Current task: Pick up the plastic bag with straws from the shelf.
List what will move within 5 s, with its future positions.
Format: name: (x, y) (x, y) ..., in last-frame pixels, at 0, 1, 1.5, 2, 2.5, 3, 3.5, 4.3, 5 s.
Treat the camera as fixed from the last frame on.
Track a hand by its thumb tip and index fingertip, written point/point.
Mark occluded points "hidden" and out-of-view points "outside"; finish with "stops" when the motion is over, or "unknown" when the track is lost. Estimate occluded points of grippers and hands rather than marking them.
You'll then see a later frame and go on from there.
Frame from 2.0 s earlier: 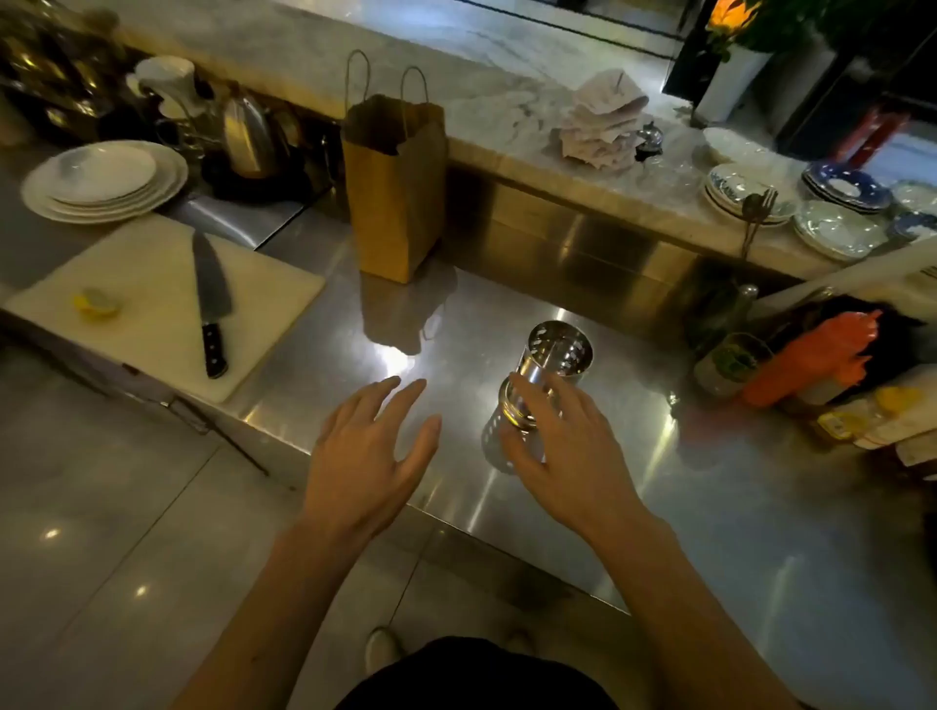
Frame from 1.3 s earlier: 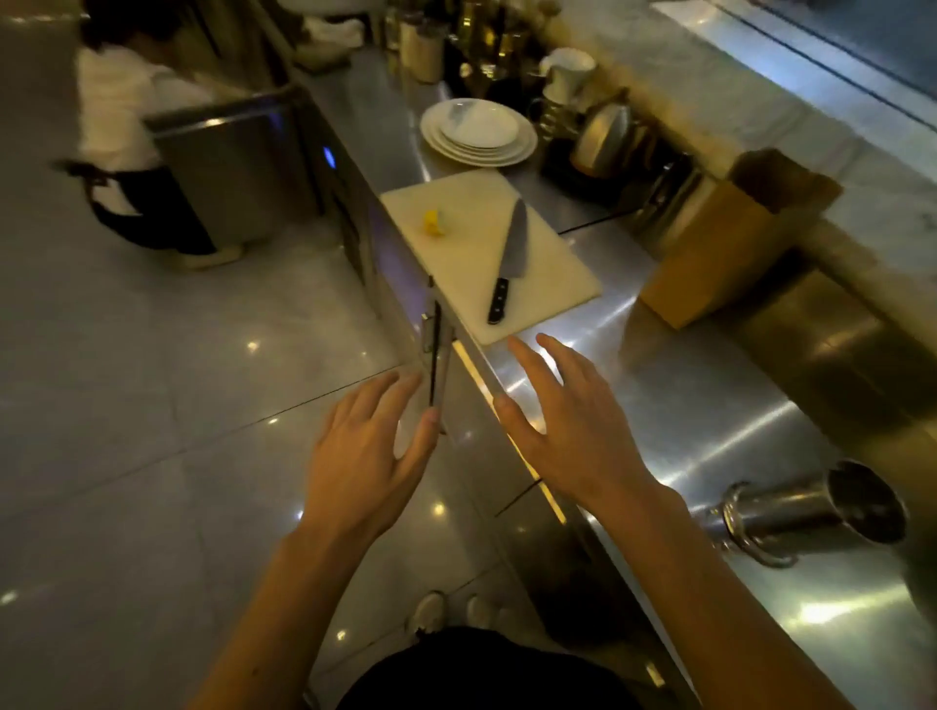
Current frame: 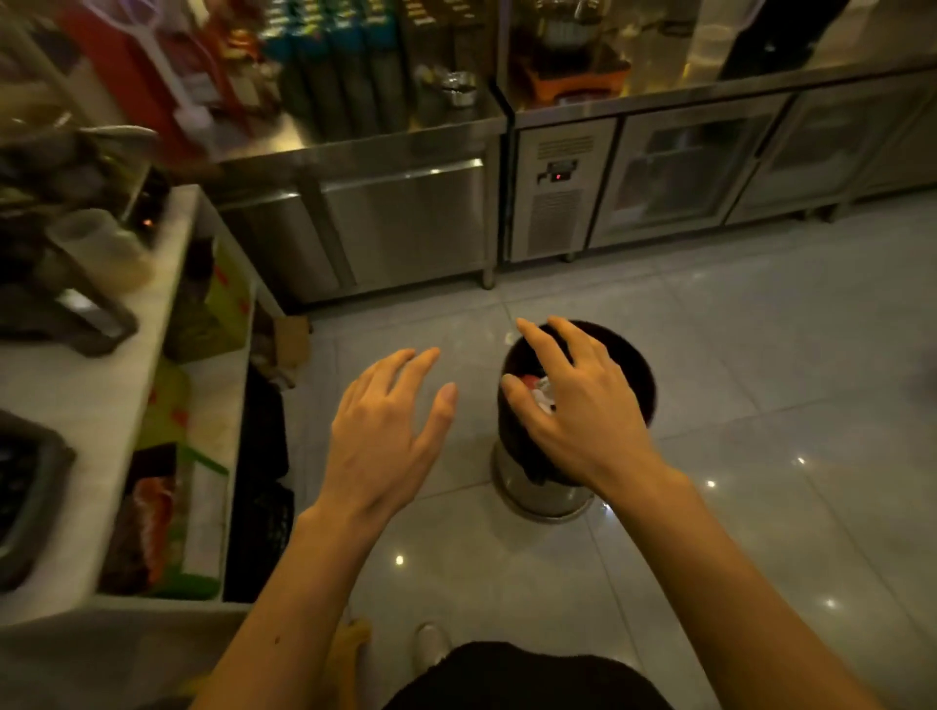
left hand: (446, 386)/(430, 351) (305, 153)/(297, 145) (280, 59)/(273, 58) outside outside outside outside outside outside
right hand: (509, 379)/(526, 318) (351, 150)/(352, 118) (328, 57)/(330, 27) outside outside outside outside outside outside

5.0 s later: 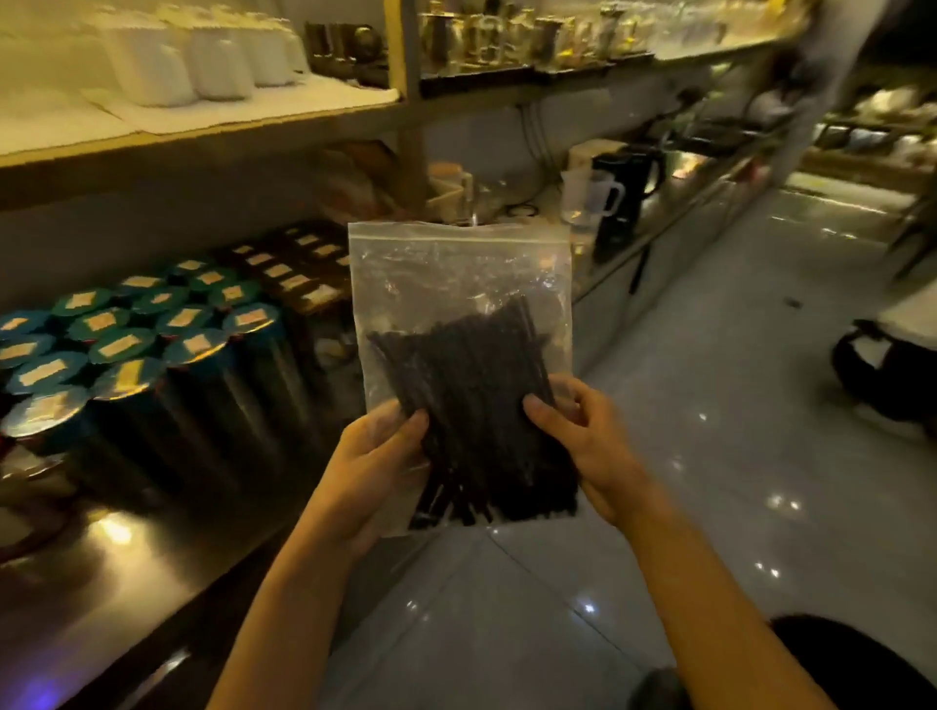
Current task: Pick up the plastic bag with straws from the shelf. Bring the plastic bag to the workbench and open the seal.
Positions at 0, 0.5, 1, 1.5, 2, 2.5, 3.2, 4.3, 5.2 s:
clear zip bag of black straws: (468, 381) outside outside hidden hidden hidden hidden hidden hidden
left hand: (421, 417)/(447, 406) outside outside unknown
right hand: (527, 403)/(519, 384) outside outside unknown

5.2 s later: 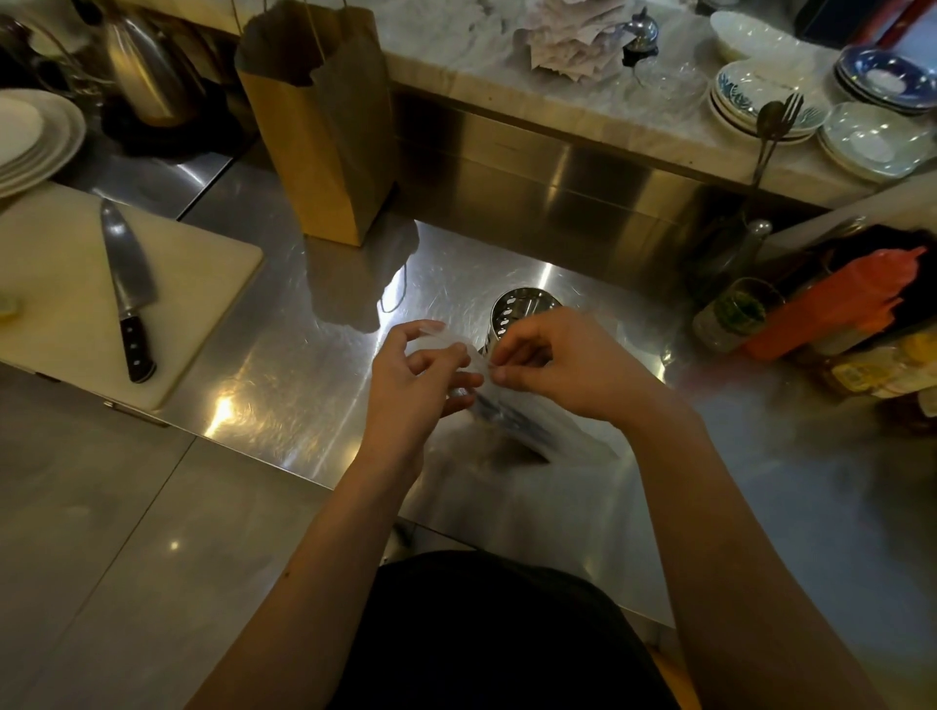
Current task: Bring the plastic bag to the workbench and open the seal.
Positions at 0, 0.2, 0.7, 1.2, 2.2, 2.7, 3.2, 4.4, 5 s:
clear zip bag of black straws: (505, 404) (507, 408) (509, 404) (508, 398) (510, 403) (508, 406) (499, 402) (504, 388) (494, 383)
left hand: (461, 344)/(446, 325) (454, 347)/(440, 322) (442, 341)/(440, 311) (464, 333)/(444, 286) (460, 341)/(444, 286) (473, 340)/(485, 365) (466, 346)/(479, 368) (482, 342)/(472, 337) (470, 349)/(471, 340)
right hand: (490, 375)/(485, 365) (489, 381)/(482, 372) (481, 359)/(475, 354) (480, 351)/(479, 343) (492, 358)/(480, 351) (487, 349)/(474, 344) (485, 355)/(472, 348) (483, 352)/(477, 335) (518, 335)/(511, 326)

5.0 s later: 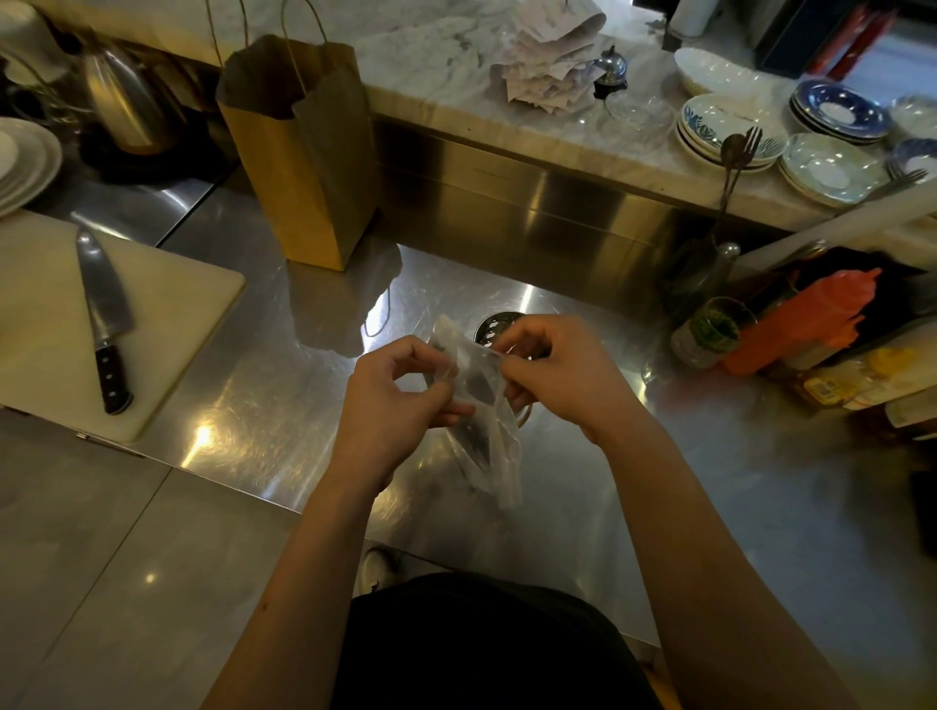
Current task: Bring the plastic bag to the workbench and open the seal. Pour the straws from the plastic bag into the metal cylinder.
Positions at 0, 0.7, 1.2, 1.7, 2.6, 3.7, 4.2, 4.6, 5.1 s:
clear zip bag of black straws: (477, 410) (471, 404) (470, 403) (469, 396) (468, 399) (459, 386) (487, 380) (497, 351) (472, 333)
left hand: (452, 377)/(453, 369) (468, 373)/(453, 361) (424, 376)/(431, 361) (458, 375)/(450, 360) (386, 386)/(402, 358) (453, 374)/(430, 295) (433, 354)/(446, 344) (462, 385)/(467, 368) (426, 359)/(446, 370)
right hand: (500, 362)/(493, 353) (482, 366)/(480, 361) (513, 351)/(511, 345) (493, 373)/(483, 356) (550, 334)/(549, 330) (479, 473)/(492, 381) (542, 385)/(534, 378) (576, 318)/(553, 315) (537, 365)/(531, 369)

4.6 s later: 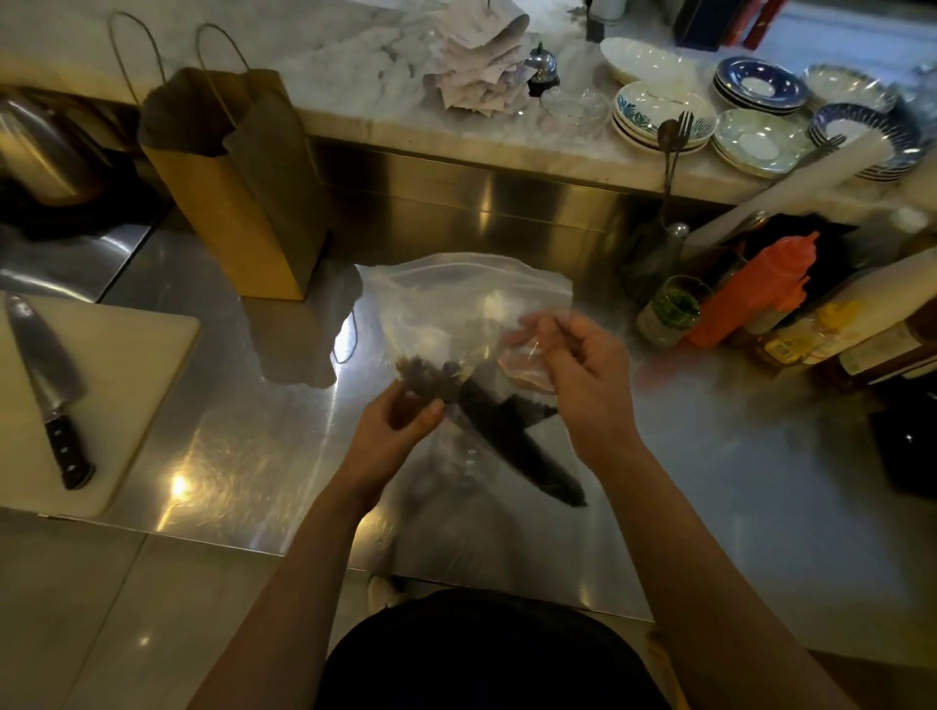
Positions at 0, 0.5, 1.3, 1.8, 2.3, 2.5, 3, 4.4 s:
clear zip bag of black straws: (471, 366) (444, 351) (423, 341) (423, 337) (416, 335) (419, 336) (409, 339) (500, 314)
left hand: (442, 405)/(444, 385) (401, 384)/(423, 391) (395, 362)/(424, 360) (397, 365)/(428, 367) (390, 359)/(424, 371) (387, 365)/(424, 374) (385, 359)/(418, 373) (479, 359)/(492, 346)
right hand: (544, 323)/(521, 324) (512, 375)/(508, 379) (470, 339)/(470, 353) (474, 332)/(472, 343) (468, 341)/(467, 349) (474, 339)/(470, 347) (477, 343)/(468, 348) (622, 421)/(615, 404)

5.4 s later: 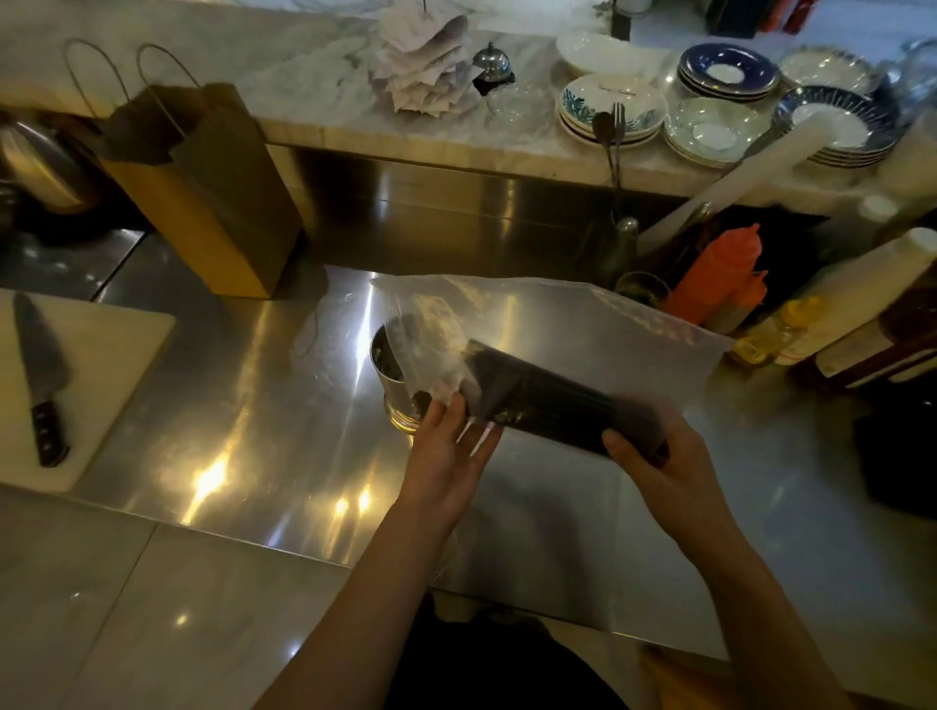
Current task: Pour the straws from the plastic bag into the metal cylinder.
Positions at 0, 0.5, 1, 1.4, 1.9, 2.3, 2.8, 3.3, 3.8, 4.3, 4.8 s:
clear zip bag of black straws: (534, 362) (545, 343) (553, 322) (526, 304) (505, 296) (506, 299) (497, 294) (496, 291) (491, 286) stops
left hand: (462, 395)/(467, 378) (461, 373)/(478, 360) (485, 371)/(499, 355) (490, 364)/(501, 349) (483, 365)/(494, 348) (485, 366)/(496, 349) (478, 364)/(493, 348) (477, 361)/(490, 346) (475, 358)/(490, 341) stops
right hand: (606, 435)/(611, 400) (602, 417)/(603, 381) (627, 385)/(629, 350) (618, 353)/(619, 320) (598, 340)/(593, 301) (598, 343)/(593, 297) (595, 337)/(589, 292) (592, 333)/(587, 286) (590, 327)/(585, 280) (588, 328)/(586, 278) (583, 320)/(581, 267)

